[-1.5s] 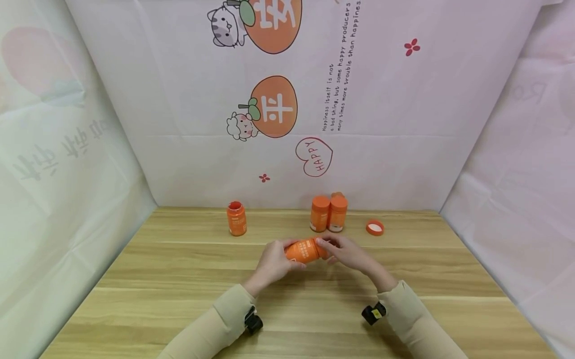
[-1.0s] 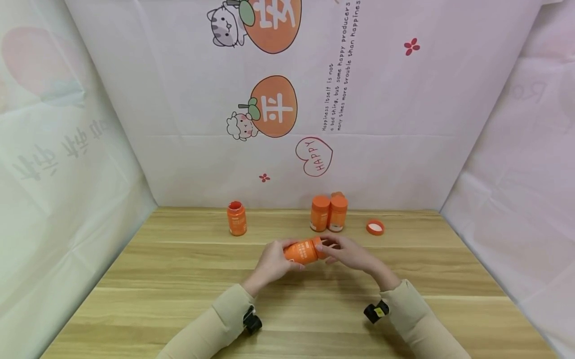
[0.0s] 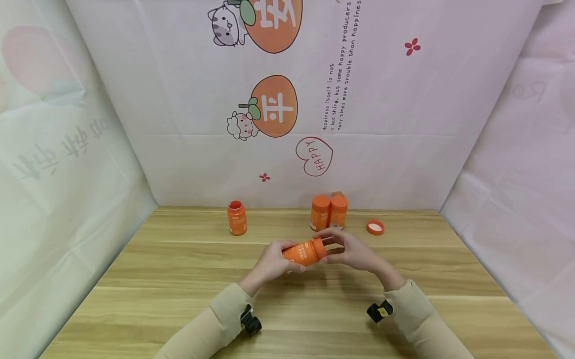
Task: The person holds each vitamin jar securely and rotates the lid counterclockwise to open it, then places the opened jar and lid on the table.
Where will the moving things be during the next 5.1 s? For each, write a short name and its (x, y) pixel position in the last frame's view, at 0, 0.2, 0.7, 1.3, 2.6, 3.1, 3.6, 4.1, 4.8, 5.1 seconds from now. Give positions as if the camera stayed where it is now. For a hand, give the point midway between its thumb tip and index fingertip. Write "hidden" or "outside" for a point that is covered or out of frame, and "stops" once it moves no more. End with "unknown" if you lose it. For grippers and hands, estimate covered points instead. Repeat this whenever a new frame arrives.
right hand: (325, 248) (324, 249) (323, 249) (320, 239) (321, 244) (322, 246) (323, 247) (324, 247) (323, 237) (321, 236)

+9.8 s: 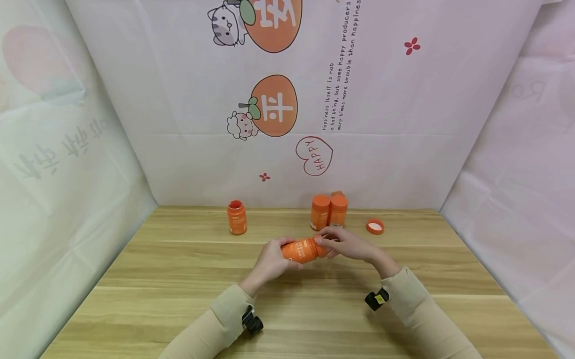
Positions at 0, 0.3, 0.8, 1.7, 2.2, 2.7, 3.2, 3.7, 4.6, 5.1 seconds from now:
orange vitamin jar: (300, 251) (299, 250) (299, 249) (298, 248) (295, 248) (291, 246) (286, 244) (281, 243) (269, 239) (260, 237)
orange jar lid: (321, 246) (321, 245) (321, 243) (321, 242) (321, 242) (325, 243) (327, 243) (331, 243) (340, 241) (346, 240)
left hand: (307, 255) (307, 254) (306, 253) (305, 252) (302, 250) (299, 248) (295, 246) (288, 243) (277, 240) (267, 237)
right hand: (321, 242) (321, 241) (321, 240) (323, 239) (324, 239) (328, 241) (332, 242) (336, 242) (344, 238) (348, 237)

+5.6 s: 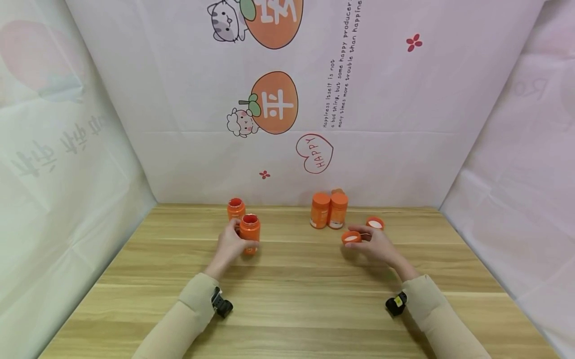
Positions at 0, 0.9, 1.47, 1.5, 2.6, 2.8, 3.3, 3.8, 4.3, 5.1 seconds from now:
orange vitamin jar: (250, 233) (241, 230) (237, 229) (237, 229) (231, 230) stops
orange jar lid: (351, 238) (360, 236) (364, 237) (364, 237) (374, 238) (375, 238) (378, 238) stops
left hand: (257, 233) (248, 230) (244, 229) (244, 229) (237, 230) stops
right hand: (353, 236) (361, 234) (367, 235) (368, 235) (376, 237) (377, 237) (381, 237) (383, 237) stops

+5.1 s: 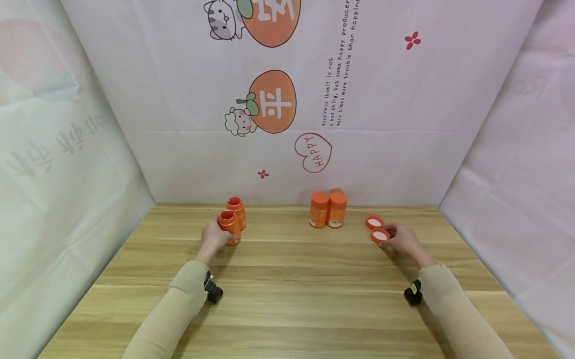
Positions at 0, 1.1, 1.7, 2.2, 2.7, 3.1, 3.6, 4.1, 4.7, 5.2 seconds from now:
left hand: (235, 227) (228, 228) (230, 238) (241, 241) (253, 240) (264, 237) (274, 234) (284, 231) (295, 226) (304, 222)
right hand: (386, 237) (392, 240) (392, 246) (385, 251) (375, 251) (366, 247) (359, 243) (355, 240) (350, 237) (347, 236)

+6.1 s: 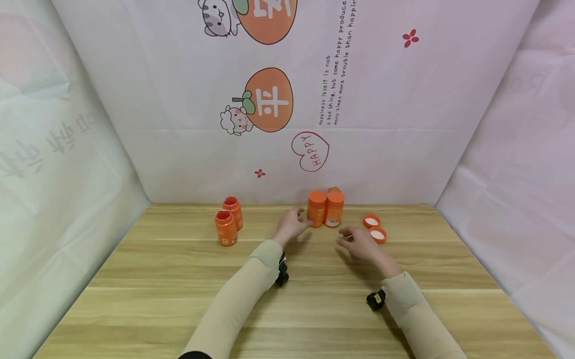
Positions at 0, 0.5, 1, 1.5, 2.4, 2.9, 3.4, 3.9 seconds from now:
orange vitamin jar with lid: (316, 209) (316, 209) (317, 209) (316, 209) (312, 213) (307, 216) (306, 221) (304, 225)
left hand: (314, 215) (319, 213) (320, 212) (321, 211) (319, 215) (313, 220) (311, 224) (309, 228)
right hand: (343, 235) (344, 236) (344, 236) (343, 237) (342, 235) (339, 235) (335, 235) (331, 232)

